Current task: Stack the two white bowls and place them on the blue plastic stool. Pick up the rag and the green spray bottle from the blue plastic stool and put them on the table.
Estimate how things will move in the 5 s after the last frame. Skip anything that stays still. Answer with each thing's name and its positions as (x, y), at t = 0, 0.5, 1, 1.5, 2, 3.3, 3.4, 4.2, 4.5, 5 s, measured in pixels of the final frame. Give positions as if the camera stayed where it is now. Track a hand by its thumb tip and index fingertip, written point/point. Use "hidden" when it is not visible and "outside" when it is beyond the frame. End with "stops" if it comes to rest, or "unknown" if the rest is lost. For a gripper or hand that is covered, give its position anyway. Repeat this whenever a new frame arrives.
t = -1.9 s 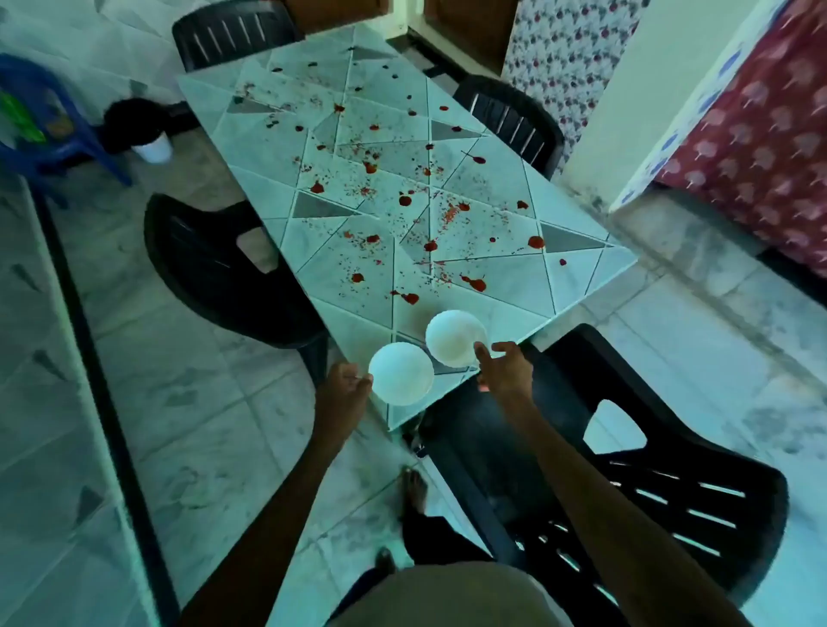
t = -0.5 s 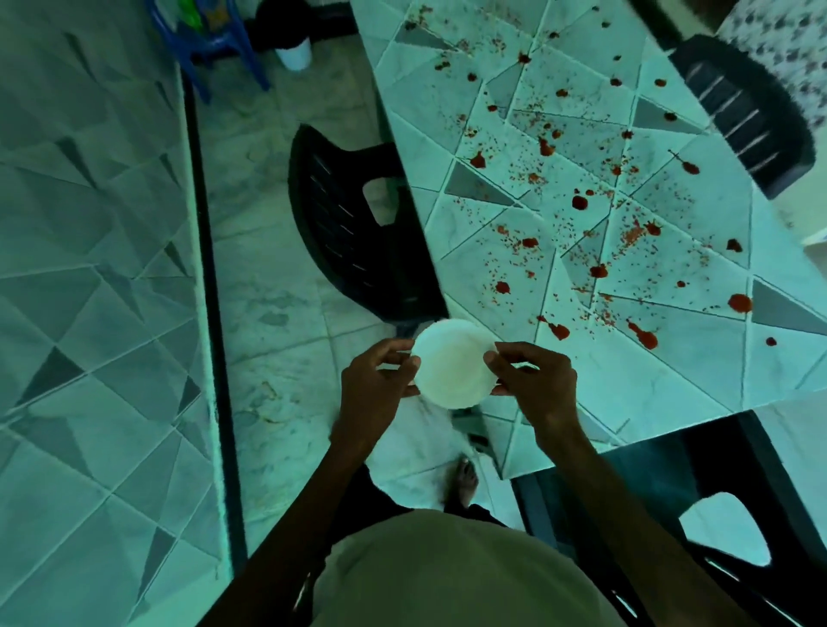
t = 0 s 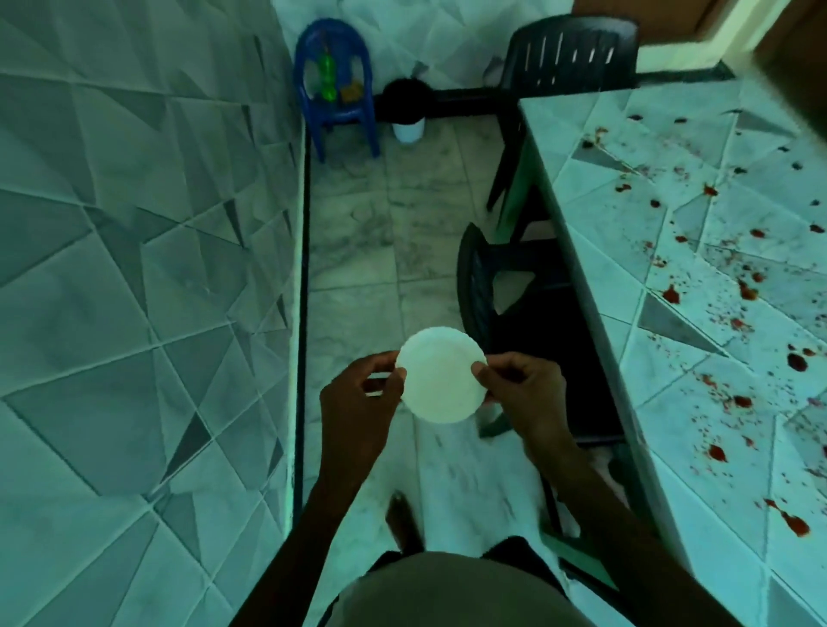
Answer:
white bowl: (441, 376) (343, 196) (309, 42) outside outside (324, 99) stops
white bowl: (441, 375) (343, 195) (309, 42) outside outside (324, 99) stops
left hand: (398, 370)/(396, 354) (312, 191)/(309, 183) (286, 35)/(282, 27) outside outside (314, 95)/(315, 96) (313, 91)/(313, 94) (323, 65)/(312, 64) (336, 54)/(323, 44) (329, 44)/(321, 37)
right hand: (477, 369)/(479, 364) (373, 194)/(375, 196) (335, 50)/(334, 46) outside outside (331, 95)/(332, 99) (331, 94)/(332, 98) (348, 88)/(351, 87) (350, 95)/(362, 89) (347, 82)/(349, 78)

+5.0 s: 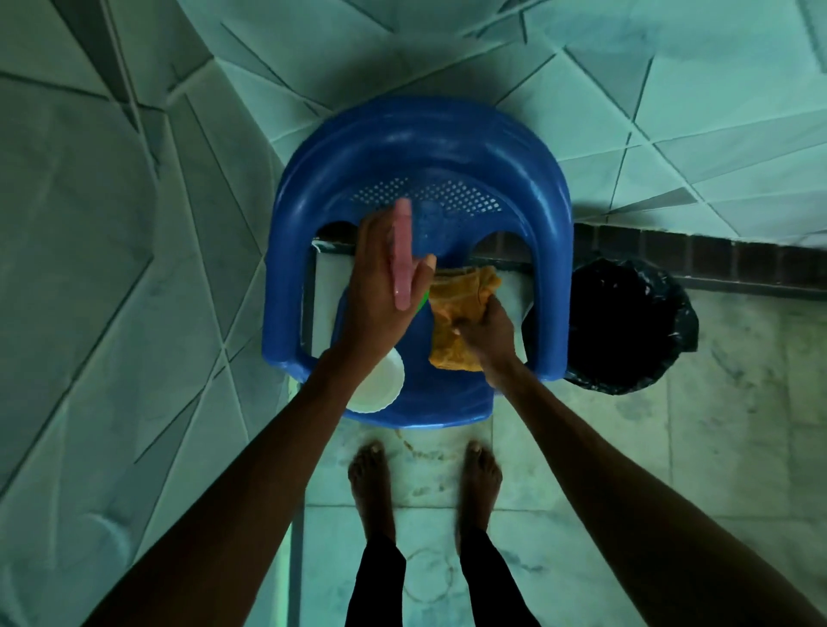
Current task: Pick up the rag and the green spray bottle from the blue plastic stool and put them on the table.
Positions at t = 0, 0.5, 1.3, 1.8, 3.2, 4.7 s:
green spray bottle with pink nozzle: (411, 282) (758, 395) hidden hidden hidden hidden

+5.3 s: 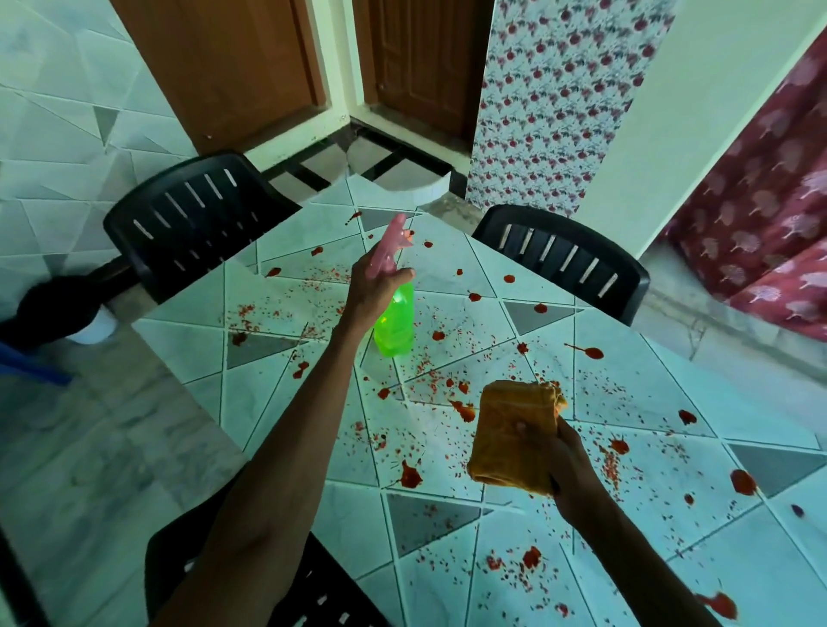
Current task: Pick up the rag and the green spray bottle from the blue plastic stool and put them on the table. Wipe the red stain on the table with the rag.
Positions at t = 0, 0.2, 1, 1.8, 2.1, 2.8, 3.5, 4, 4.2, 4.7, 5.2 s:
orange rag: (514, 436) (520, 434) (818, 599) outside (709, 400) (748, 503) (672, 452) (739, 539) (611, 479) (711, 562) (581, 516)
left hand: (411, 274)/(402, 218) (404, 297)/(356, 264) (664, 503)/(646, 460) (699, 480)/(664, 418) (663, 459)/(632, 412) (602, 435)/(595, 402) (574, 448)/(573, 411) (595, 499)/(592, 431) (570, 511)/(567, 434) (552, 507)/(546, 433) (531, 511)/(508, 432)
right hand: (523, 426)/(516, 405) (522, 423)/(524, 404) outside/(811, 560) outside (703, 416)/(709, 395) (748, 500)/(756, 504) (687, 452)/(673, 444) (736, 524)/(737, 513) (613, 477)/(612, 459) (704, 555)/(707, 551) (584, 513)/(595, 490)

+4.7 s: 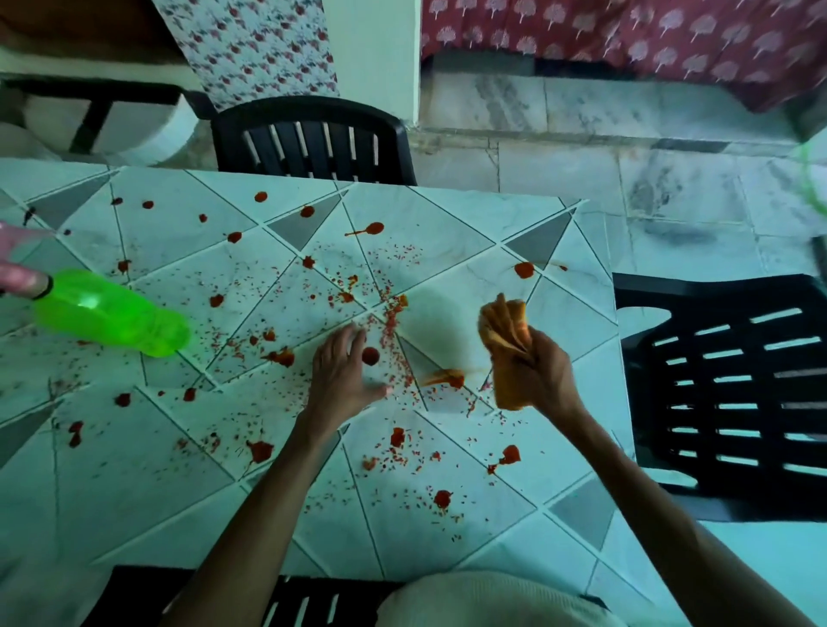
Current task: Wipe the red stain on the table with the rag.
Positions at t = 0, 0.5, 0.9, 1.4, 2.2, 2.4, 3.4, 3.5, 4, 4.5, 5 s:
orange rag: (508, 352) (415, 380) (424, 390) (525, 458) (520, 532) (496, 530) (474, 369) (472, 368) (409, 345) (416, 242) (324, 258)
left hand: (393, 388)/(362, 329) (373, 406)/(328, 351) (356, 420)/(320, 365) (356, 420)/(316, 366) (356, 422)/(314, 365) (356, 421)/(314, 365) (354, 418)/(318, 365) (353, 416)/(318, 364) (321, 343)/(319, 333) (301, 295)/(269, 275) (291, 305)/(263, 278)
right hand: (501, 351)/(504, 346) (413, 378)/(418, 351) (428, 384)/(424, 374) (521, 453)/(521, 439) (507, 508)/(510, 520) (488, 516)/(494, 501) (476, 363)/(474, 347) (472, 357)/(470, 346) (413, 338)/(406, 328) (409, 233)/(413, 221) (322, 253)/(324, 250)

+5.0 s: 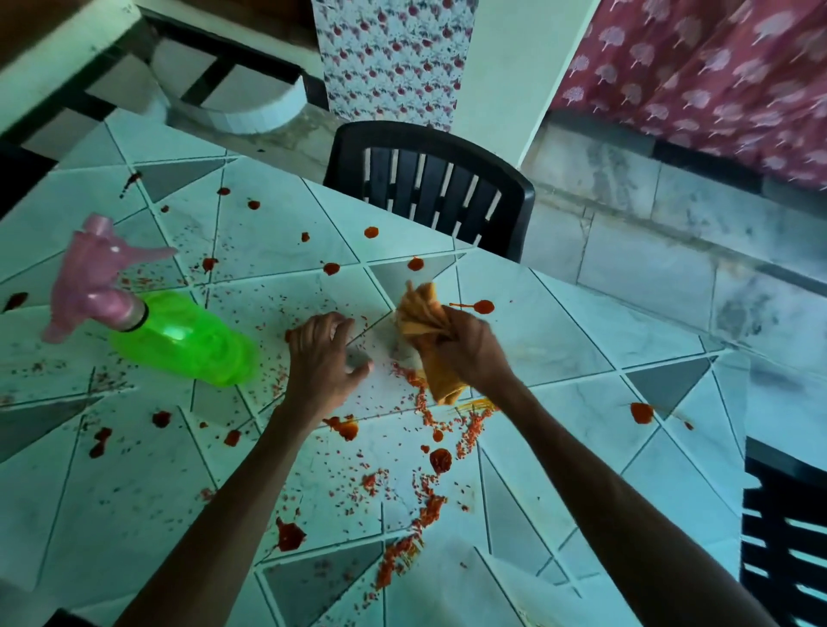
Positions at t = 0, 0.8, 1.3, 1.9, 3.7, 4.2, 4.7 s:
orange rag: (429, 339) (380, 291) (369, 278) (481, 379) (342, 364) (342, 415) (342, 469)
left hand: (370, 369)/(349, 328) (336, 346)/(318, 319) (330, 351)/(311, 323) (334, 373)/(312, 340) (314, 407)/(299, 373) (279, 463)/(253, 424) (244, 487)/(202, 446)
right hand: (430, 334)/(431, 328) (398, 286)/(385, 276) (361, 269)/(365, 257) (492, 374)/(484, 359) (347, 365)/(348, 339) unknown

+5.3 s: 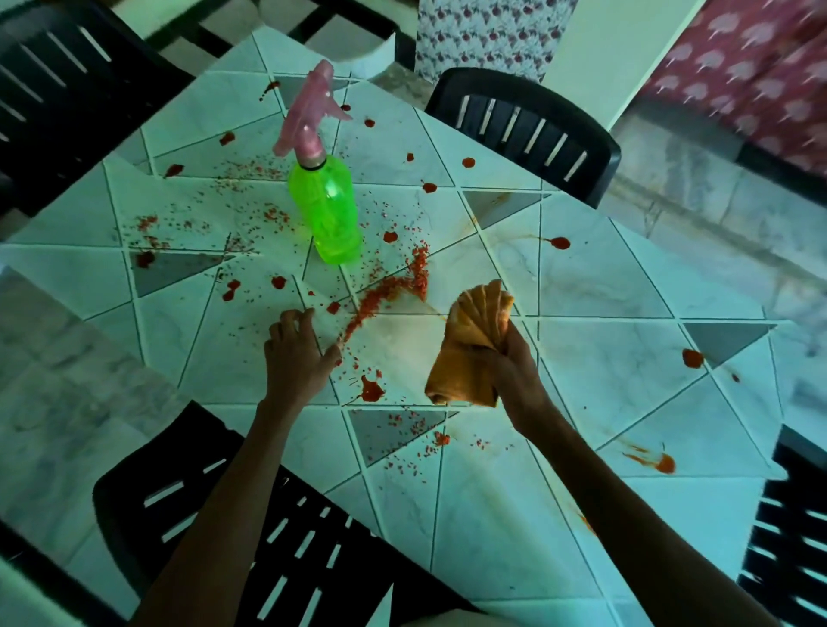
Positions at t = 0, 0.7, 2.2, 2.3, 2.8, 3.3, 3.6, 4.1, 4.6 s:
orange rag: (470, 345) (413, 304) (398, 357) (440, 386) (594, 619) (491, 561) (414, 494) (366, 458) (293, 377)
left hand: (337, 349)/(308, 316) (335, 347)/(308, 320) (329, 349)/(308, 324) (330, 357)/(309, 330) (366, 466)/(351, 430) (345, 482)/(333, 447) (293, 448)/(282, 413) (273, 434)/(271, 391) (237, 383)/(245, 346)
right hand: (472, 350)/(474, 318) (407, 306)/(417, 285) (394, 355)/(410, 330) (443, 387)/(447, 359) (596, 616)/(589, 571) (490, 551)/(505, 520) (415, 488)/(432, 466) (364, 438)/(387, 430) (285, 372)/(309, 359)

